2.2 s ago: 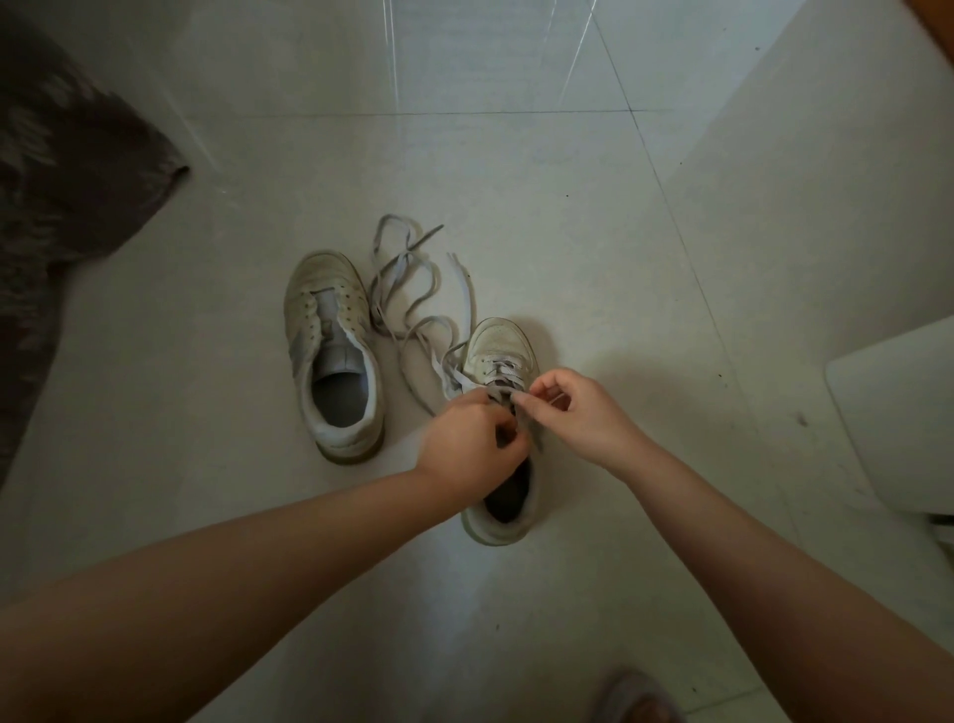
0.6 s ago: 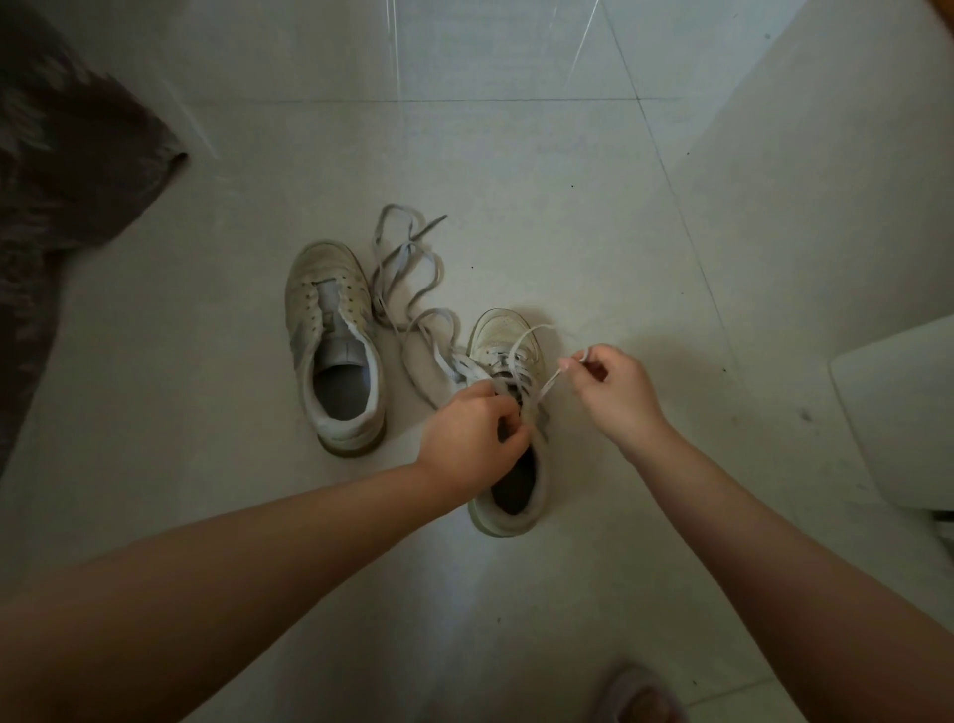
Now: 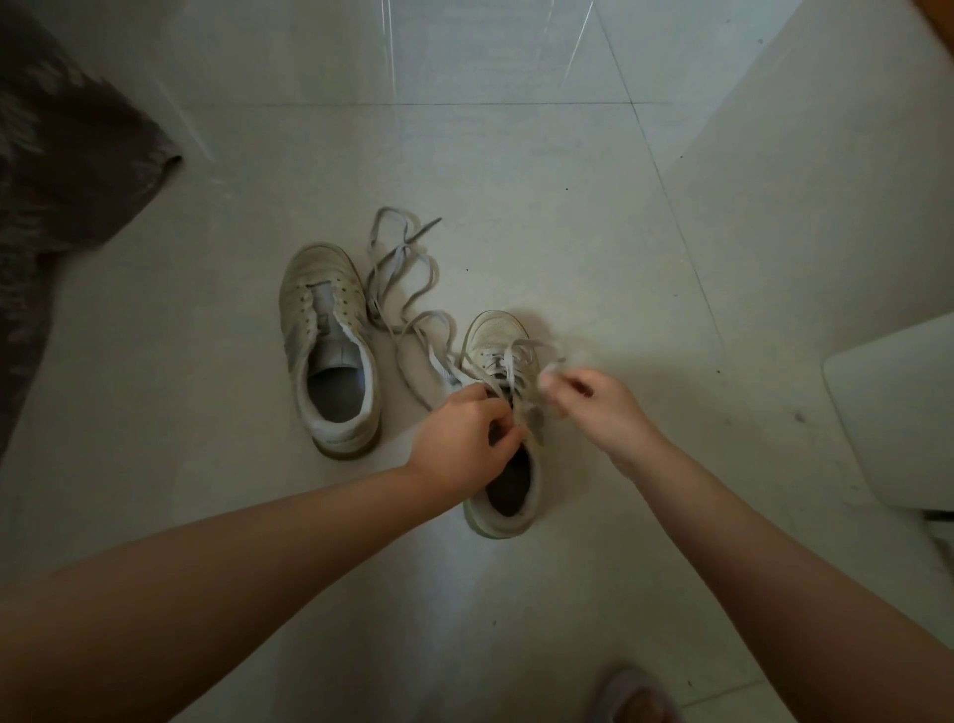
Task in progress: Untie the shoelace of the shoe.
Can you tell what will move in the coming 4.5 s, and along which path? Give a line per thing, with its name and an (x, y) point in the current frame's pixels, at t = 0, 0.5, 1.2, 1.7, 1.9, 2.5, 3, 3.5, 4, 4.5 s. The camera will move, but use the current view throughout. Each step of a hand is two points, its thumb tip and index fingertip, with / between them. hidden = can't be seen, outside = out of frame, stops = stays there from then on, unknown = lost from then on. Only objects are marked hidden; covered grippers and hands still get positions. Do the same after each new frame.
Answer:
grey-white sneaker shoelace: (525, 370) (522, 374) (516, 374) (515, 383) (519, 386) (507, 380) (521, 383) (520, 379) (532, 385) (533, 388)
left hand: (521, 422)/(503, 431) (522, 423)/(500, 432) (498, 418)/(478, 410) (485, 413)/(491, 368) (479, 415)/(489, 374) (488, 416)/(492, 388) (503, 419)/(507, 379) (510, 425)/(501, 344) (508, 406)/(508, 333) (493, 414)/(486, 345)
right hand: (538, 378)/(541, 393) (537, 383)/(548, 402) (540, 363)/(547, 346) (518, 393)/(516, 368) (528, 400)/(515, 383) (533, 434)/(525, 413) (528, 383)/(517, 385) (530, 379)/(526, 376) (532, 383)/(529, 382) (552, 375)/(545, 381)

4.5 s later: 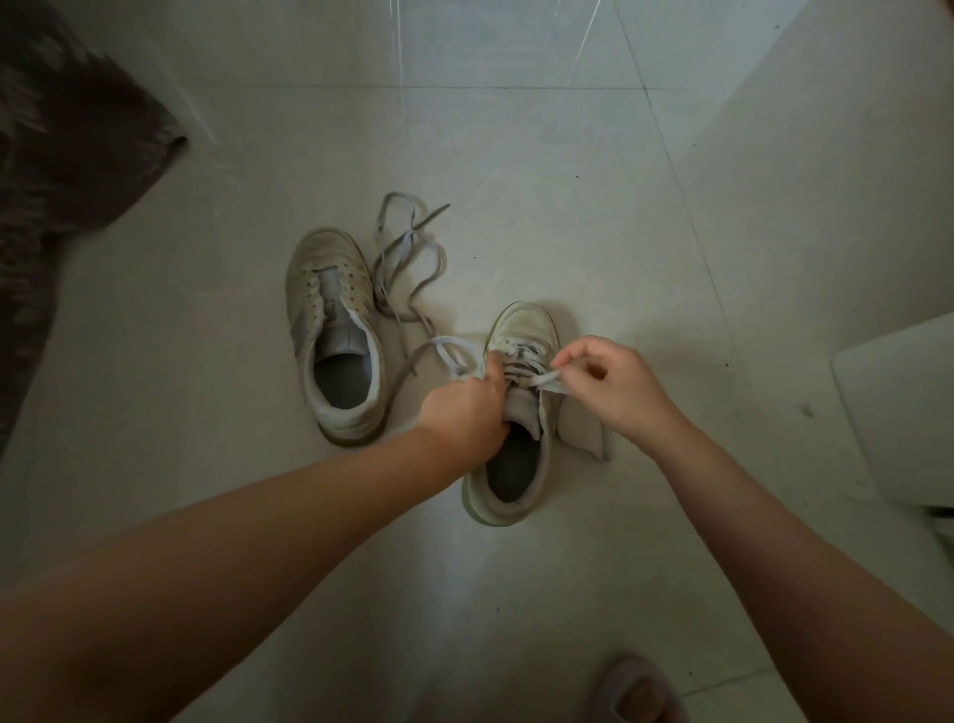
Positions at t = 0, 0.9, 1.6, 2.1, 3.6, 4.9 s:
off-white laced sneaker: (514, 413) (507, 414) (506, 414) (506, 413) (512, 418) (500, 431)
grey-white sneaker shoelace: (541, 377) (559, 369) (542, 368) (533, 377) (533, 377) (513, 385)
left hand: (500, 403)/(494, 334) (492, 404)/(484, 336) (493, 405)/(483, 336) (497, 407)/(478, 339) (525, 391)/(524, 367) (513, 374)/(476, 387)
right hand: (560, 365)/(553, 370) (654, 299)/(626, 315) (587, 337)/(581, 331) (569, 348)/(558, 350) (531, 404)/(521, 365) (499, 402)/(508, 380)

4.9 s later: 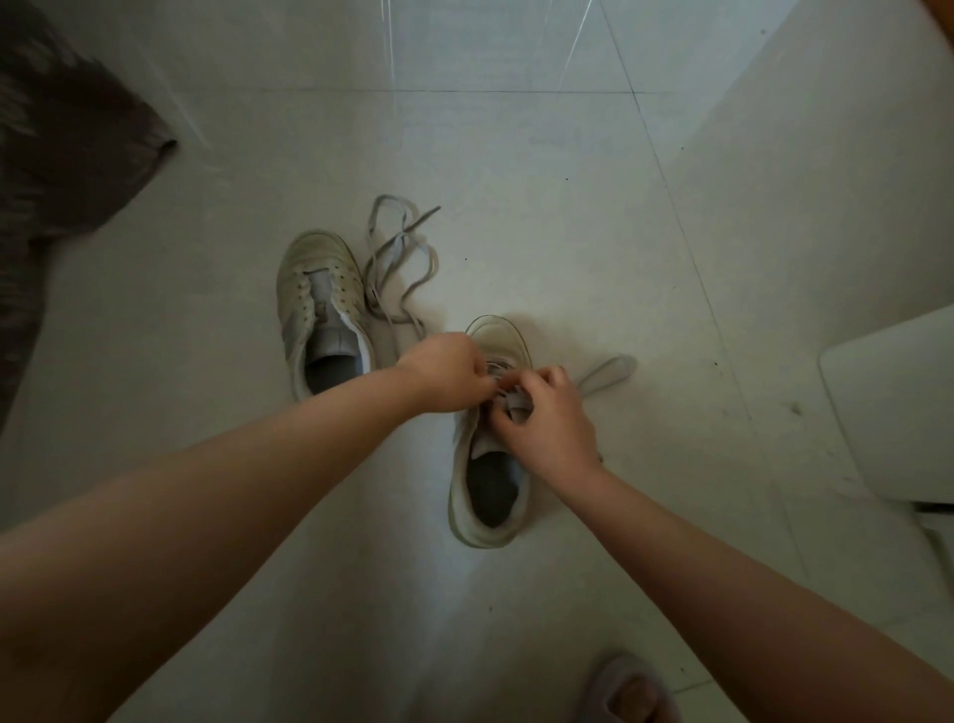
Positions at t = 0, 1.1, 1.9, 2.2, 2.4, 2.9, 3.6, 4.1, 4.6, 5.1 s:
grey-white sneaker shoelace: (504, 385) (510, 388) (522, 390) (491, 379) (489, 379) (495, 381) (509, 388) (508, 388) (503, 385) (490, 396)
left hand: (503, 374)/(467, 387) (501, 372)/(453, 386) (513, 368)/(528, 368) (438, 325)/(449, 320) (475, 350)/(474, 337) (443, 353)/(456, 339) (495, 372)/(492, 374) (465, 357)/(447, 379) (430, 342)/(424, 369) (470, 416)/(438, 433)
right hand: (490, 402)/(499, 380) (501, 404)/(513, 383) (500, 405)/(513, 376) (503, 403)/(513, 382) (502, 405)/(511, 384) (502, 402)/(513, 380) (517, 405)/(518, 391) (549, 415)/(546, 420) (516, 407)/(519, 382) (506, 387)/(503, 378)

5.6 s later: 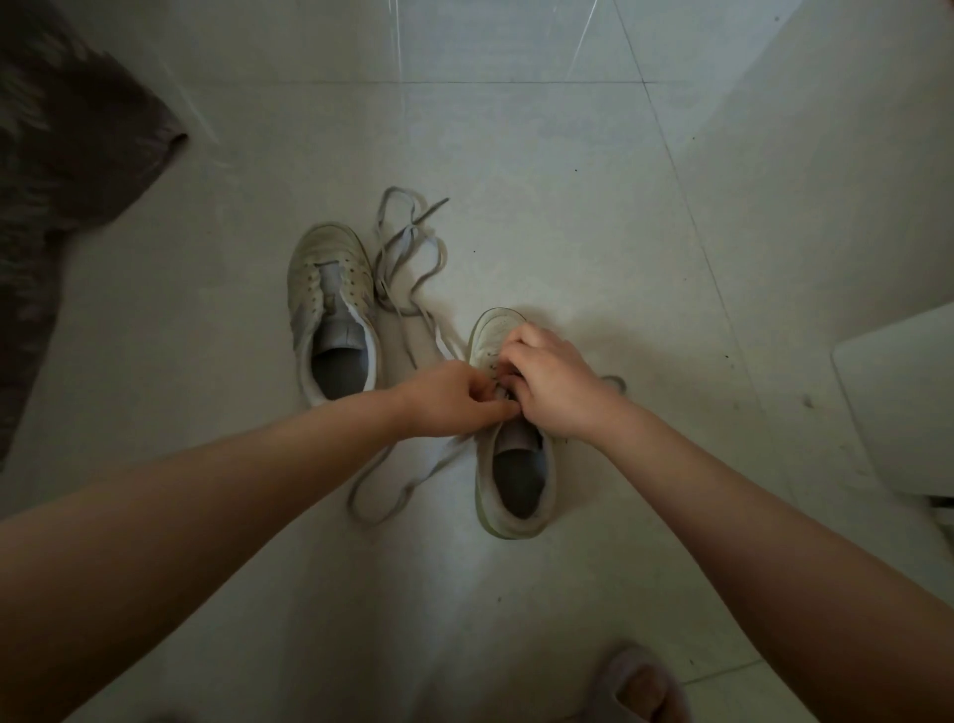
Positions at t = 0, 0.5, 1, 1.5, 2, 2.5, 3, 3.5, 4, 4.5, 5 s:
grey-white sneaker shoelace: (501, 388) (503, 378) (500, 372) (505, 369) (497, 372) (505, 361) (509, 372) (516, 376) (501, 365) (526, 350) (501, 360)
left hand: (516, 405)/(477, 414) (522, 417)/(489, 422) (521, 425)/(486, 422) (518, 419)/(481, 417) (519, 420)/(476, 415) (522, 421)/(481, 415) (522, 421)/(478, 412) (525, 421)/(487, 413) (525, 422)/(488, 415) (530, 421)/(480, 413) (484, 293)/(501, 331)
right hand: (508, 376)/(502, 370) (506, 379)/(501, 372) (503, 356)/(498, 360) (491, 366)/(487, 371) (484, 380)/(510, 389) (500, 318)/(497, 326) (503, 372)/(510, 371) (519, 322)/(523, 341) (473, 350)/(483, 360) (516, 252)/(514, 267) (492, 247)/(478, 251)

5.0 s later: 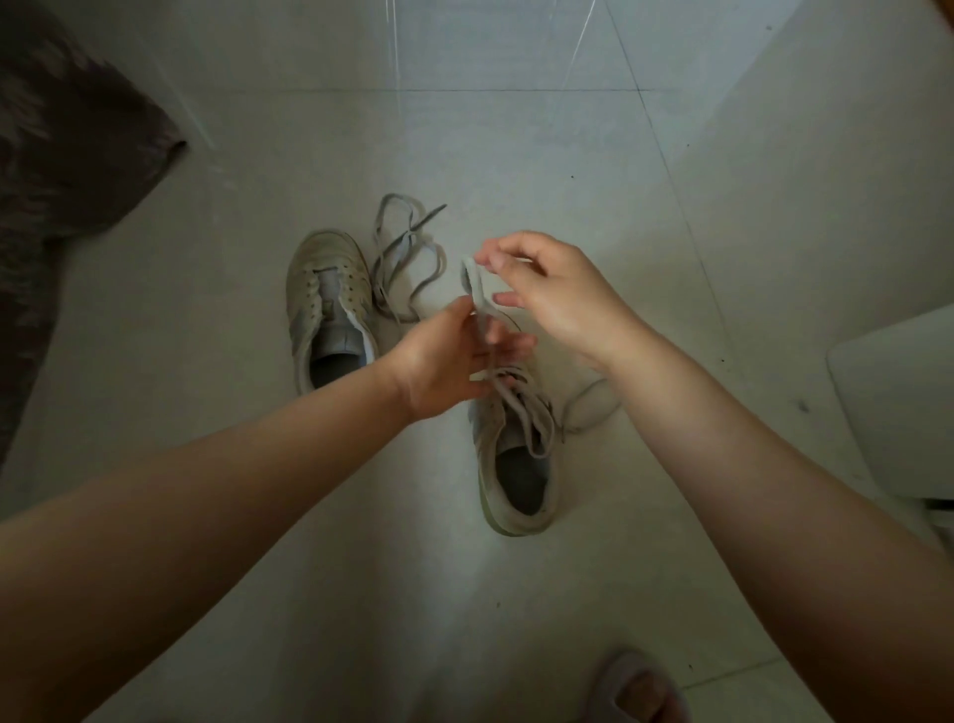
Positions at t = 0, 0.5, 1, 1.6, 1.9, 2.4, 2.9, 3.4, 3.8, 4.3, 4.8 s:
grey-white sneaker shoelace: (499, 365) (505, 376) (485, 358) (510, 369) (513, 367) (523, 358) (526, 362) (524, 362) (526, 359) (530, 355) (524, 347)
left hand: (482, 299)/(499, 337) (471, 358)/(471, 342) (522, 371)/(533, 367) (540, 454)/(518, 395) (547, 454)/(519, 404) (557, 433)/(515, 406) (552, 419)/(514, 409) (550, 421)/(517, 378) (550, 423)/(518, 370) (548, 421)/(519, 373) (525, 395)/(498, 351)
right hand: (490, 254)/(476, 258) (522, 387)/(531, 389) (531, 399)/(537, 406) (520, 372)/(527, 383) (513, 367)/(514, 375) (540, 368)/(543, 372) (531, 380)/(532, 381) (528, 382)/(530, 383) (543, 372)/(544, 380) (539, 361)/(541, 373) (575, 391)/(590, 408)

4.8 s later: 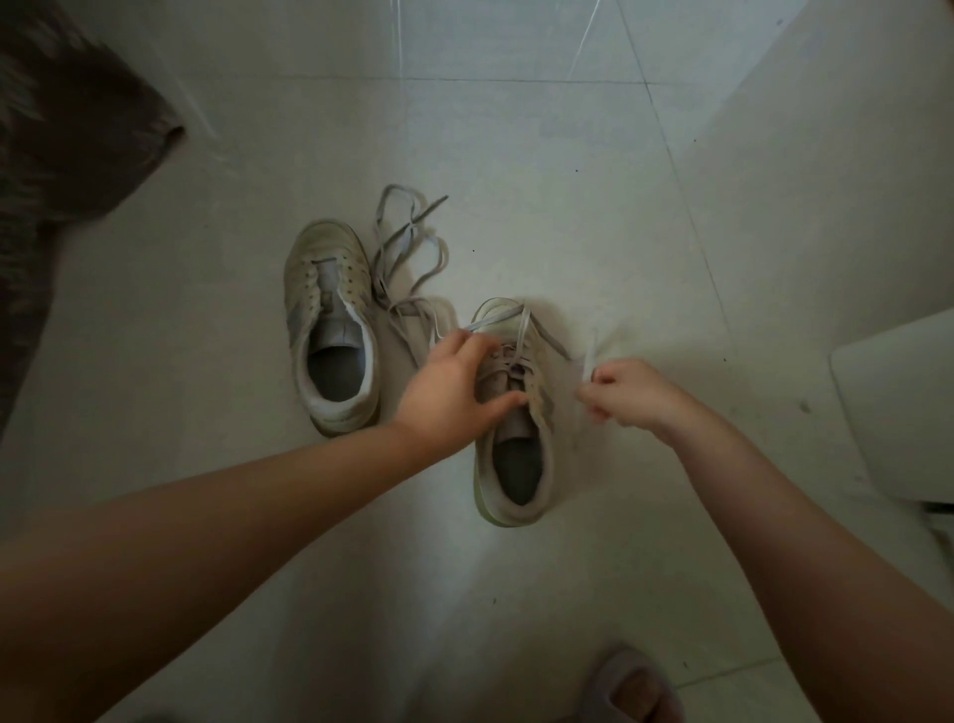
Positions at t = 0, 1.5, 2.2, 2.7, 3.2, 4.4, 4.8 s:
grey-white sneaker shoelace: (525, 343) (522, 361) (532, 351) (534, 350) (542, 347) (547, 361) (540, 358)
left hand: (525, 392)/(499, 346) (551, 413)/(511, 395) (534, 421)/(507, 380) stops
right hand: (576, 388)/(591, 406) (531, 377)/(534, 378) (558, 353)/(554, 353) (549, 352)/(544, 360) (547, 362)/(543, 372) (606, 341)/(624, 348) (552, 352)/(554, 363)

